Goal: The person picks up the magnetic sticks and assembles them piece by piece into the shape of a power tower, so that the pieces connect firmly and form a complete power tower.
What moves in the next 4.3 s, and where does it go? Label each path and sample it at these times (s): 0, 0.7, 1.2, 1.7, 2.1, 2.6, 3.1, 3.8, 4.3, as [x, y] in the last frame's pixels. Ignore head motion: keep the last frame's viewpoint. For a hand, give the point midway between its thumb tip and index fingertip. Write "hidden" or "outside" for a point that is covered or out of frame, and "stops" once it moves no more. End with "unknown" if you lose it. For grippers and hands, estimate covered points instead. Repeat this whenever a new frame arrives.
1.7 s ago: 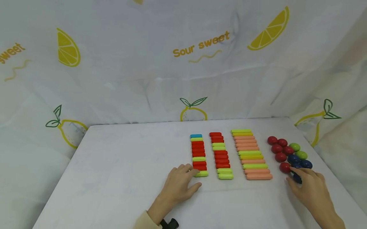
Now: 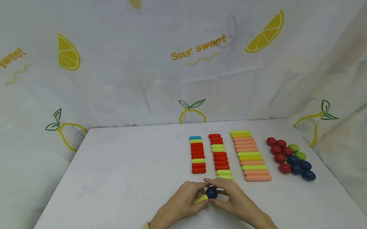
short lime-green magnetic stick: [201, 199] [197, 209] [189, 205] [191, 200] [194, 198] [194, 202] [185, 208] [193, 206] [195, 206]
dark blue magnetic ball: [212, 192] [193, 197] [179, 205] [180, 203] [182, 202] [184, 217] [182, 220] [205, 215] [207, 214]
red magnetic ball: [284, 168] [285, 168] [286, 172] [260, 171] [219, 190] [203, 195] [189, 188] [181, 196] [181, 198]
short red magnetic stick: [199, 171] [199, 171] [199, 171] [199, 171] [199, 171] [199, 171] [199, 171] [195, 183] [190, 194]
left hand: [215, 197] [203, 202] [193, 209] [195, 206] [200, 204] [202, 204] [197, 193] [192, 200] [194, 201]
right hand: [211, 192] [280, 167] [290, 174] [261, 173] [218, 195] [203, 198] [201, 182] [199, 186] [193, 197]

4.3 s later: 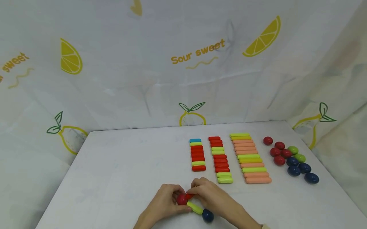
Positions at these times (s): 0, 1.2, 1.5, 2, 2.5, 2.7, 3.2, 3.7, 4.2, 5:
short lime-green magnetic stick: [195, 208] [194, 212] [194, 212] [194, 212] [194, 213] [194, 213] [193, 215] [189, 216] [189, 215] [189, 212]
red magnetic ball: [182, 200] hidden hidden hidden hidden hidden [181, 215] [176, 218] [175, 218] [175, 216]
short red magnetic stick: [190, 196] [189, 196] [189, 196] [189, 196] [189, 197] [189, 197] [188, 199] [183, 199] [181, 199] [180, 196]
dark blue magnetic ball: [294, 171] [294, 171] [294, 171] [291, 172] [236, 171] [213, 182] [197, 189] [188, 189] [186, 187] [184, 184]
short red magnetic stick: [199, 169] [199, 169] [199, 169] [199, 169] [199, 169] [199, 169] [199, 169] [196, 169] [199, 175] [193, 194]
left hand: [195, 203] [195, 202] [195, 202] [195, 202] [195, 202] [196, 202] [199, 198] [194, 192] [193, 191] [191, 188]
right hand: [193, 200] [264, 170] [298, 173] [292, 174] [236, 174] [214, 185] [197, 192] [201, 173] [200, 177] [195, 197]

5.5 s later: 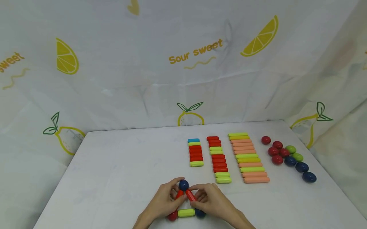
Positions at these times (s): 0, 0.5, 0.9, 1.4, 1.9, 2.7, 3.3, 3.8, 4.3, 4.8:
short lime-green magnetic stick: [186, 212] [191, 213] [187, 213] [187, 205] [187, 199] [187, 198] [187, 197] [187, 196] [187, 196] [192, 196]
dark blue magnetic ball: [200, 213] [201, 214] [201, 212] [201, 205] [201, 199] [201, 198] [200, 197] [200, 195] [199, 197] [202, 194]
red magnetic ball: [173, 216] [173, 211] [174, 207] [174, 203] [175, 198] [175, 197] [174, 196] [174, 195] [174, 195] [178, 204]
short red magnetic stick: [178, 197] [179, 199] [180, 200] [179, 192] [181, 187] [180, 186] [180, 185] [179, 184] [179, 184] [180, 188]
dark blue magnetic ball: [183, 185] [185, 186] [185, 187] [186, 180] [186, 175] [186, 176] [185, 175] [185, 173] [185, 174] [182, 176]
short red magnetic stick: [190, 196] [192, 198] [193, 199] [192, 193] [193, 187] stops
short lime-green magnetic stick: [197, 163] [197, 163] [197, 163] [195, 167] [187, 163] [185, 170] [184, 170] [184, 168] [184, 169] [181, 171]
short red magnetic stick: [196, 159] [196, 159] [196, 159] [196, 159] [196, 159] [195, 160] [196, 164] [197, 176] [199, 190] [201, 188]
left hand: [191, 189] [193, 194] [194, 200] [192, 194] [192, 190] [192, 190] [191, 189] [191, 189] [191, 189] [189, 182]
right hand: [193, 200] [194, 201] [200, 174] [199, 169] [191, 166] [196, 164] [200, 167] [199, 179] [199, 194] [200, 164]

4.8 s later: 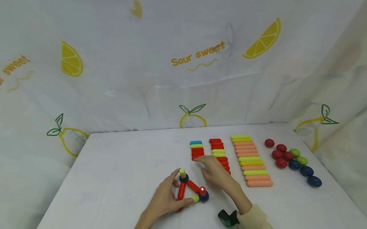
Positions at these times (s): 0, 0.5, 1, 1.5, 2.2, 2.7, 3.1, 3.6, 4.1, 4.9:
short lime-green magnetic stick: [194, 199] [194, 206] [198, 198] [196, 179] stops
dark blue magnetic ball: [204, 197] [204, 197] [202, 187] [190, 169] stops
red magnetic ball: [180, 207] [185, 217] [195, 213] [202, 192] stops
short red magnetic stick: [182, 191] [182, 202] [186, 201] [190, 190] [190, 190] [190, 190] [190, 190] [190, 190] [190, 191] [187, 189]
dark blue magnetic ball: [184, 179] [179, 188] [178, 190] [177, 190] [177, 190] [177, 189] [176, 190] [177, 190] [177, 190] hidden
short red magnetic stick: [194, 187] [191, 191] [190, 188] [184, 178] stops
short lime-green magnetic stick: [182, 173] [177, 184] [176, 186] [177, 185] [176, 185] [176, 185] [176, 185] [177, 185] [177, 185] hidden
short red magnetic stick: [203, 191] [203, 192] [202, 181] [190, 164] stops
short red magnetic stick: [197, 158] [197, 164] [201, 158] [202, 179] [203, 187] stops
red magnetic ball: [282, 163] [282, 163] [282, 163] [282, 163] [282, 163] [281, 162] [280, 163] [267, 154] [203, 167] [177, 182]
left hand: [191, 185] [183, 190] [184, 193] [185, 191] [185, 191] [185, 189] stops
right hand: [202, 166] [199, 168] [202, 159] [202, 180] [215, 179] [283, 161] [284, 165] [268, 154] [203, 170] [176, 185]

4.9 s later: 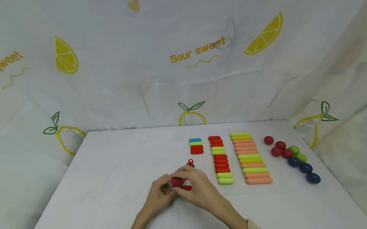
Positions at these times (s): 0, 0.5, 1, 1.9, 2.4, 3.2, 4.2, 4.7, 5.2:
short lime-green magnetic stick: [196, 178] [196, 177] [196, 178] [196, 177] [196, 177] [195, 177] [194, 184] [191, 185] [184, 189]
dark blue magnetic ball: [192, 166] [190, 168] [190, 168] [190, 168] [190, 168] [190, 169] [199, 174] [198, 176] [195, 184]
red magnetic ball: [203, 191] [203, 191] [203, 191] [203, 191] [203, 191] [202, 193] [187, 197] [183, 196] [172, 195]
short red magnetic stick: [187, 188] [190, 189] [190, 189] [191, 189] [190, 189] [190, 190] [179, 180] [177, 178] [174, 179]
dark blue magnetic ball: hidden hidden hidden hidden [176, 188] [176, 190] [175, 174] [175, 172] [175, 169]
short red magnetic stick: [190, 162] [191, 163] [191, 162] [190, 163] [190, 163] [192, 164] [198, 169] [197, 171] [193, 179]
red magnetic ball: [177, 181] [176, 180] [176, 180] [176, 180] [176, 180] [175, 181] [170, 165] [169, 163] [170, 159]
red magnetic ball: [276, 151] [276, 151] [274, 152] [272, 153] [226, 161] [201, 184] [184, 187] [180, 187] [169, 188]
red magnetic ball: [287, 153] [287, 153] [287, 153] [287, 153] [287, 153] [287, 153] [286, 153] [287, 150] [244, 149]
left hand: [184, 187] [185, 187] [185, 187] [185, 187] [186, 188] [186, 190] [191, 197] [191, 196] [180, 196]
right hand: [176, 184] [225, 152] [269, 143] [273, 154] [226, 163] [205, 178] [291, 154] [288, 151] [246, 150]

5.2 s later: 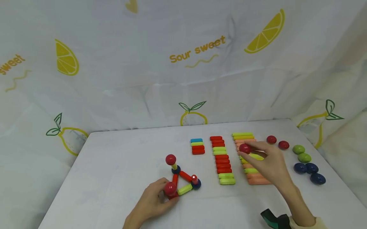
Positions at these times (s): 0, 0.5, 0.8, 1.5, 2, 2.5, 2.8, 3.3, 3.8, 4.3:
red magnetic ball: [245, 149] [195, 173] [194, 175] stops
long peach magnetic stick: [260, 182] [260, 182] [260, 182] [260, 182] [260, 182] [256, 183] [255, 185] [224, 172] [176, 171] [175, 180]
left hand: [181, 197] [182, 195] [181, 195] [182, 195] [173, 177] [176, 168] [181, 168] [182, 168] [177, 185] [178, 186]
right hand: [248, 150] [196, 176] [194, 178] [200, 179] [235, 179] [259, 186] [257, 186] [226, 174] [183, 172] [180, 184]

